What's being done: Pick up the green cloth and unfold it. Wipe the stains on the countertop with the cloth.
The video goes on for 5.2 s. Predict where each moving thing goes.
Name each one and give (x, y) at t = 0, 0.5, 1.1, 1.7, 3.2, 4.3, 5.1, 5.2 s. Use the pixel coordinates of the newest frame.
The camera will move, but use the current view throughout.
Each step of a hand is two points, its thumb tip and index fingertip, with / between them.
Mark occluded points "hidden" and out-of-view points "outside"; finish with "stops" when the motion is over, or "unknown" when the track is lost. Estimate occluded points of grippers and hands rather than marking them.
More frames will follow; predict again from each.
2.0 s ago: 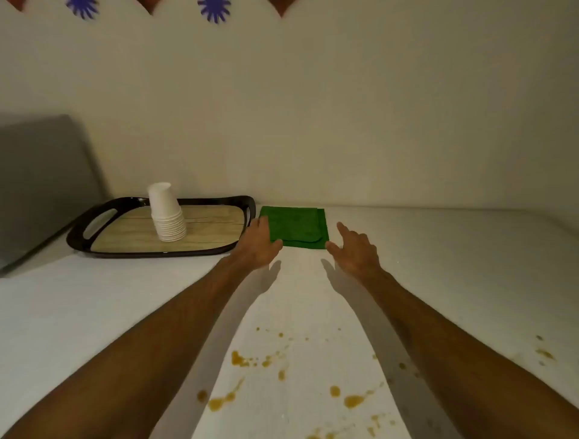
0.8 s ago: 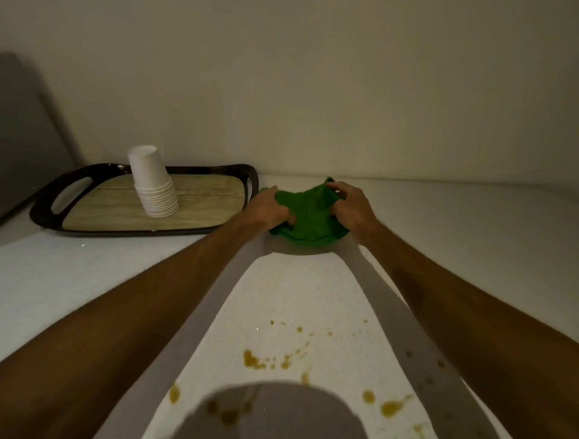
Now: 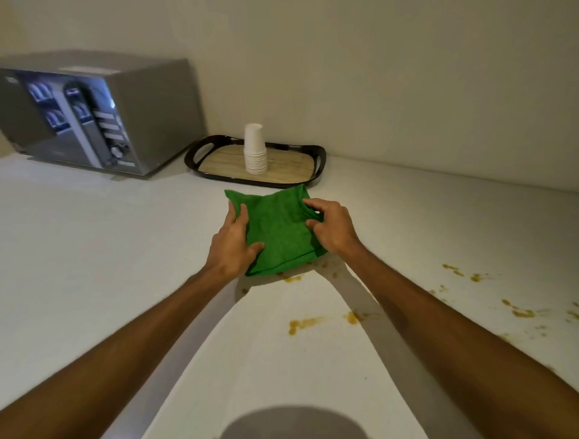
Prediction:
green cloth: (279, 231) (260, 271) (261, 293) (253, 292) (340, 260) (356, 285) (382, 313) (379, 377)
left hand: (264, 245)/(246, 200) (222, 275)/(212, 259) (207, 252)/(208, 236) (209, 251)/(209, 232) (214, 255)/(209, 233) (256, 258)/(252, 239) (314, 278)/(301, 250) (314, 278)/(301, 250)
right hand: (309, 224)/(304, 201) (267, 251)/(269, 229) (232, 305)/(234, 270) (218, 323)/(226, 278) (306, 258)/(311, 231) (313, 289)/(321, 260) (339, 316)/(341, 284) (330, 394)/(324, 340)

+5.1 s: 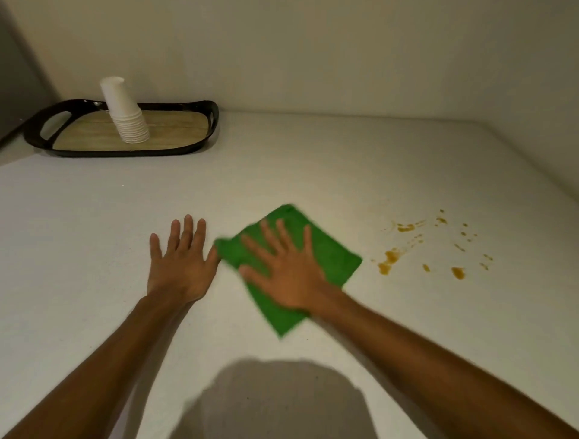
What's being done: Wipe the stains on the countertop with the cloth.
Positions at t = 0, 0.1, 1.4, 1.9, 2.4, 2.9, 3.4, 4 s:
green cloth: (288, 261) (290, 321) (367, 232) (392, 223) (370, 315) (373, 207) (417, 251) (369, 297)
left hand: (215, 244)/(198, 219) (215, 244)/(198, 219) (228, 237)/(211, 223) (281, 243)/(269, 216) stops
right hand: (246, 276)/(246, 243) (246, 353)/(233, 304) (321, 228)/(333, 207) (357, 220)/(361, 195) (342, 340)/(321, 295) (336, 200)/(350, 180) (381, 246)/(374, 214) (343, 317)/(325, 273)

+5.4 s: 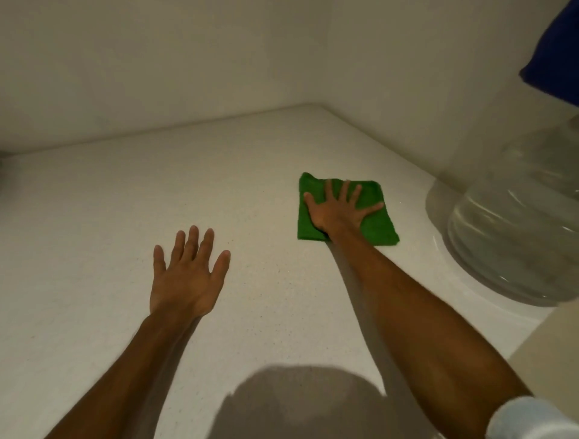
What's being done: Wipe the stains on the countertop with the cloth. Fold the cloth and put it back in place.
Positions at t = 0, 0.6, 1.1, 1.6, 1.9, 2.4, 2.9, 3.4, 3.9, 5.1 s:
green cloth: (344, 210) (346, 223) (262, 257) (298, 207) (164, 328) (227, 219) (120, 342) (2, 357) (42, 374) (44, 367)
left hand: (223, 254)/(207, 228) (216, 253)/(205, 227) (189, 245)/(180, 223) (40, 323)/(16, 290) outside outside outside outside outside outside
right hand: (304, 197)/(330, 184) (310, 219)/(312, 193) (218, 281)/(210, 246) (247, 200)/(272, 185) (110, 385)/(95, 333) (164, 220)/(193, 198) (85, 399)/(47, 356) outside (19, 377)/(33, 308) (124, 330)/(90, 295)

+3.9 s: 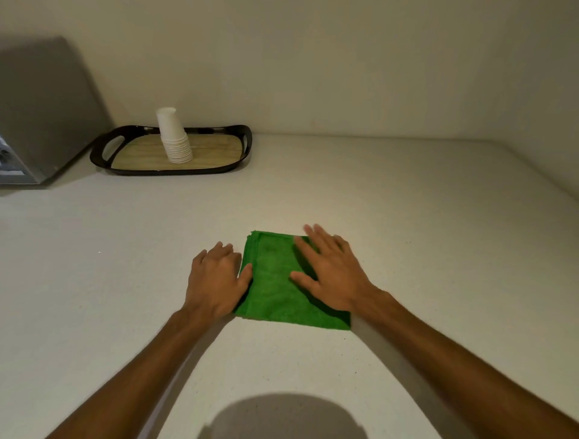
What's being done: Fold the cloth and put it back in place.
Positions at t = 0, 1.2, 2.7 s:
green cloth: (295, 277) (301, 273) (287, 153)
left hand: (248, 262)/(236, 274) (276, 288)/(269, 235) (284, 158)/(278, 149)
right hand: (290, 272)/(295, 236) (345, 273)/(328, 242) (289, 157)/(293, 150)

